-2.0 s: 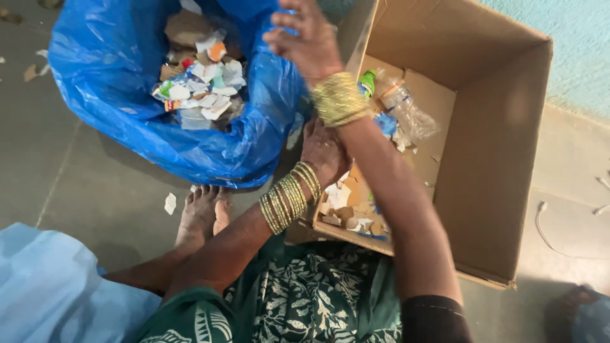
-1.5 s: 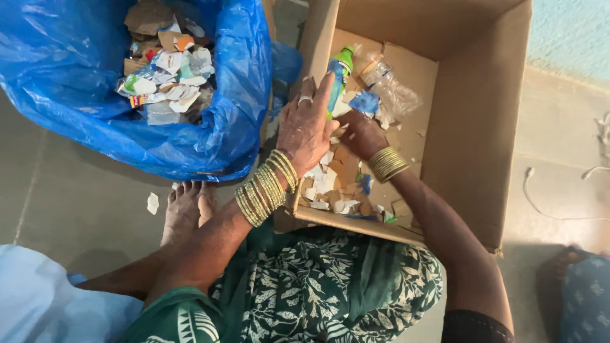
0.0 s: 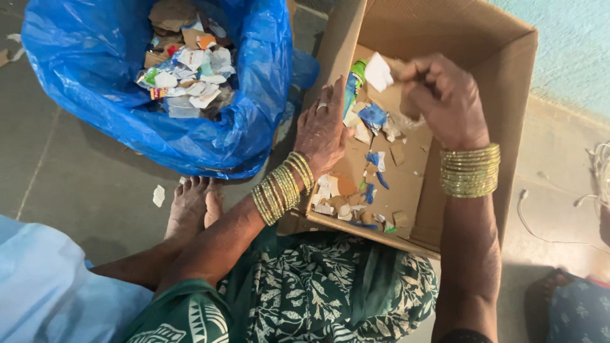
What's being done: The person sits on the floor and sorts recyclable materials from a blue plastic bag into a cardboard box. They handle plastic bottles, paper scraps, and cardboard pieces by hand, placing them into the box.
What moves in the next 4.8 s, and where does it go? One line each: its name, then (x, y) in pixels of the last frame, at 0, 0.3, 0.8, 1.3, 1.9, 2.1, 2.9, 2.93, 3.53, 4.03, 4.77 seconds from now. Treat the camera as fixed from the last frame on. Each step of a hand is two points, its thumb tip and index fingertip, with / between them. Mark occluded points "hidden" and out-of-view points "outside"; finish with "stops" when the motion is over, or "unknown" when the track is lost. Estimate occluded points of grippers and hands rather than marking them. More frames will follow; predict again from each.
open cardboard box: (419, 133) (427, 126) (421, 123) (433, 129) (434, 126) (431, 125) (432, 124) (432, 125) (432, 138) (429, 138) (421, 134)
green plastic bottle: (353, 88) (353, 88) (353, 88) (353, 88) (353, 88) (353, 88) (355, 99) (356, 102) (333, 175) stops
cardboard piece with white paper scrap: (386, 73) (250, 57) (168, 27) stops
blue scrap and corrugated cardboard bunch: (373, 116) (373, 116) (373, 116) (376, 116) (359, 138) (354, 147) (333, 183) (333, 183) (356, 158) (382, 129) (418, 102)
white paper scrap: hidden hidden hidden hidden hidden hidden hidden hidden hidden (386, 171) (378, 146)
left hand: (349, 131)/(335, 79) (345, 132)/(342, 101) (351, 135)/(338, 83) (352, 135)/(345, 81) (354, 135)/(346, 82) (354, 136)/(342, 83) (354, 135)/(346, 80) (354, 135)/(346, 80) (353, 138)/(348, 82) (366, 142)/(363, 109) (356, 144)/(353, 131)
right hand: (409, 87)/(408, 76) (260, 48)/(250, 39) (371, 58)/(371, 51) (361, 150)/(372, 116) (348, 161)/(352, 156) (336, 194)/(333, 191) (328, 162)/(328, 140) (327, 169)/(326, 149) (338, 213)/(330, 201) (372, 157)/(376, 147) (417, 112)/(408, 108)

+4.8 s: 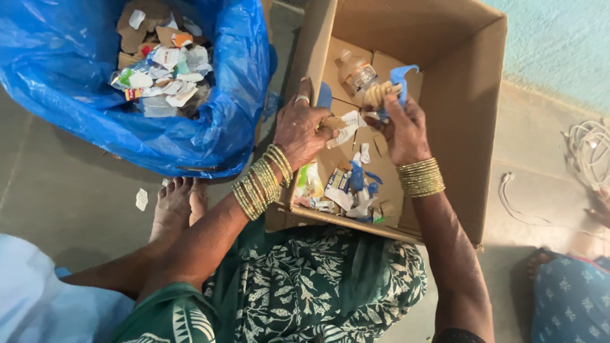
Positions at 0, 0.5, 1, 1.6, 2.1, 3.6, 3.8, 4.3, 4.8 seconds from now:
blue scrap and corrugated cardboard bunch: (391, 88) (293, 44) outside (170, 68) hidden hidden hidden hidden hidden
white paper scrap: (347, 128) (334, 136) (355, 121) (345, 118) (347, 114) (185, 89) stops
small tan cardboard scrap: (333, 124) hidden hidden (336, 123) (337, 119) hidden (338, 112) (345, 111) (360, 82)
left hand: (334, 133)/(330, 120) (328, 136)/(321, 113) (320, 135)/(319, 116) (332, 128)/(326, 115) (339, 131)/(330, 119) (326, 122)/(312, 110) (340, 130)/(329, 114) (339, 129)/(331, 118) (335, 127)/(332, 118)
right hand: (390, 97)/(382, 94) (294, 51)/(299, 46) outside (163, 81)/(153, 64) (340, 67)/(341, 63) (295, 69)/(296, 54) (329, 110)/(331, 93) (349, 106)/(350, 102) (370, 75)/(377, 66)

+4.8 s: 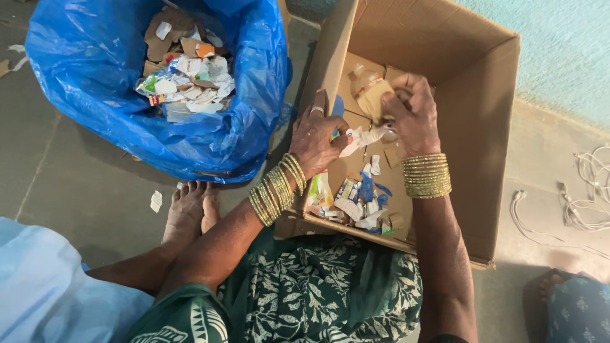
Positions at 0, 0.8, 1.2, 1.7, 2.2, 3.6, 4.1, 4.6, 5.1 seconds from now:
open cardboard box: (412, 129) (411, 128) (415, 132) (414, 129) (415, 127) (424, 137) (422, 138) (421, 140) (417, 137)
white paper piece: (356, 141) (355, 144) (350, 141) (355, 112) (172, 33) stops
white paper slip: hidden hidden hidden hidden hidden hidden (377, 155) (371, 133) (375, 136)
blue plastic scrap: hidden hidden hidden hidden hidden hidden (394, 153) (389, 141) (395, 134)
corrugated cardboard scrap: hidden hidden hidden hidden hidden hidden (363, 160) (357, 127) (353, 131)
left hand: (349, 142)/(345, 134) (343, 141)/(342, 131) (349, 138)/(345, 132) (348, 137)/(347, 133) (339, 141)/(339, 124) (355, 135)/(356, 125) (358, 143)/(358, 121) (364, 151)/(345, 131) (353, 145)/(342, 133)
right hand: (386, 94)/(393, 85) (338, 81)/(338, 64) (358, 144)/(358, 138) (366, 101)/(372, 85) (272, 31)/(272, 24) (351, 220)/(353, 193) (374, 167)/(376, 152) (366, 143)/(371, 124) (378, 133)/(381, 123)

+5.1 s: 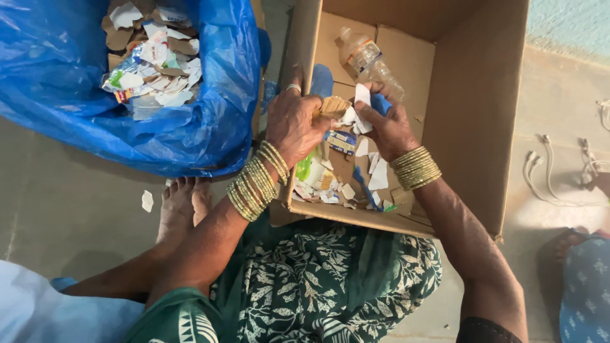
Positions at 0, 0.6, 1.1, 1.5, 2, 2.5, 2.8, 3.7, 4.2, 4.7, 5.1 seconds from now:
white paper slip: (362, 107) (378, 93) (212, 17) (186, 77) (186, 77) (186, 77) (186, 77) (186, 77) hidden hidden hidden
blue plastic scrap: (380, 104) (400, 95) (245, 28) (301, 35) (370, 100) (411, 78) (392, 58) (333, 41) (364, 109) (400, 74) outside
corrugated cardboard scrap: (333, 107) (339, 110) (339, 109) (338, 109) (337, 109) (374, 87) (353, 56) (124, 42) stops
orange-brown cardboard square: hidden hidden hidden hidden hidden (336, 119) (336, 120) (337, 116) (334, 112) (365, 78) (196, 2)
right hand: (361, 105)/(364, 93) (383, 93)/(387, 70) (219, 32)/outside (277, 35)/(274, 6) (345, 106)/(347, 101) (386, 78)/(393, 74) (364, 54)/(375, 47) (325, 36)/(316, 29) (345, 119)/(346, 113) (377, 81)/(378, 75) outside

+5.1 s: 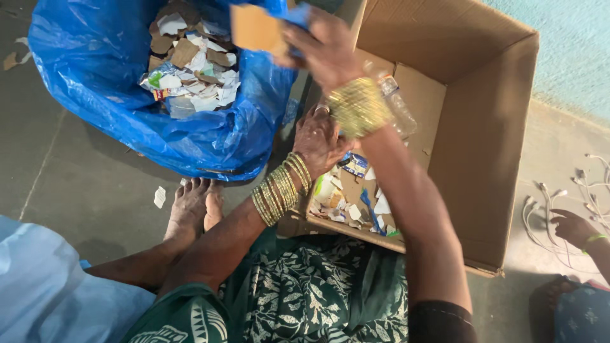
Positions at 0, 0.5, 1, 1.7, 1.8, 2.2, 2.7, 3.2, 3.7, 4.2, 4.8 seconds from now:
blue plastic scrap: (296, 19) (370, 66) (384, 137) (361, 61) (310, 17) (274, 30) (230, 46) stops
orange-brown cardboard square: (258, 30) (194, 53) (194, 53) (194, 53) (194, 53) hidden hidden hidden hidden hidden hidden
torn brown cardboard scrap: (355, 138) (356, 139) (350, 140) (326, 66) (274, 8) (197, 49) stops
left hand: (353, 147)/(342, 133) (359, 145)/(350, 135) (359, 148)/(355, 138) (359, 144)/(356, 137) (360, 142)/(357, 137) (356, 140)/(360, 134) stops
right hand: (286, 29)/(283, 20) (368, 70)/(361, 65) (371, 137)/(370, 136) (346, 60)/(345, 54) (327, 28)/(324, 12) (378, 90)/(379, 91) (351, 159)/(351, 157) (353, 175)/(351, 157) (362, 162)/(365, 154) (330, 188)/(334, 172) (356, 167)/(358, 156)

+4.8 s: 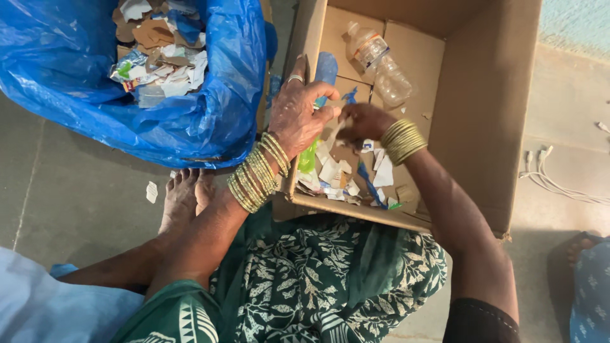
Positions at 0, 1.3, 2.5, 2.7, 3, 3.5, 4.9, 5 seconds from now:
open cardboard box: (415, 100) (402, 102) (402, 102) (402, 102) (395, 111) (399, 110) (398, 99) (400, 98)
cream card scrap: (335, 132) (272, 34) hidden hidden hidden (177, 29) stops
left hand: (338, 112)/(334, 96) (260, 42)/(254, 41) (220, 12)/(215, 16) unknown
right hand: (340, 138)/(343, 126) (353, 92)/(348, 92) (338, 138)/(332, 129) (323, 175)/(314, 144) (304, 190)/(306, 157) (304, 209)/(312, 206) (358, 107)/(354, 101) (361, 104)/(358, 99)

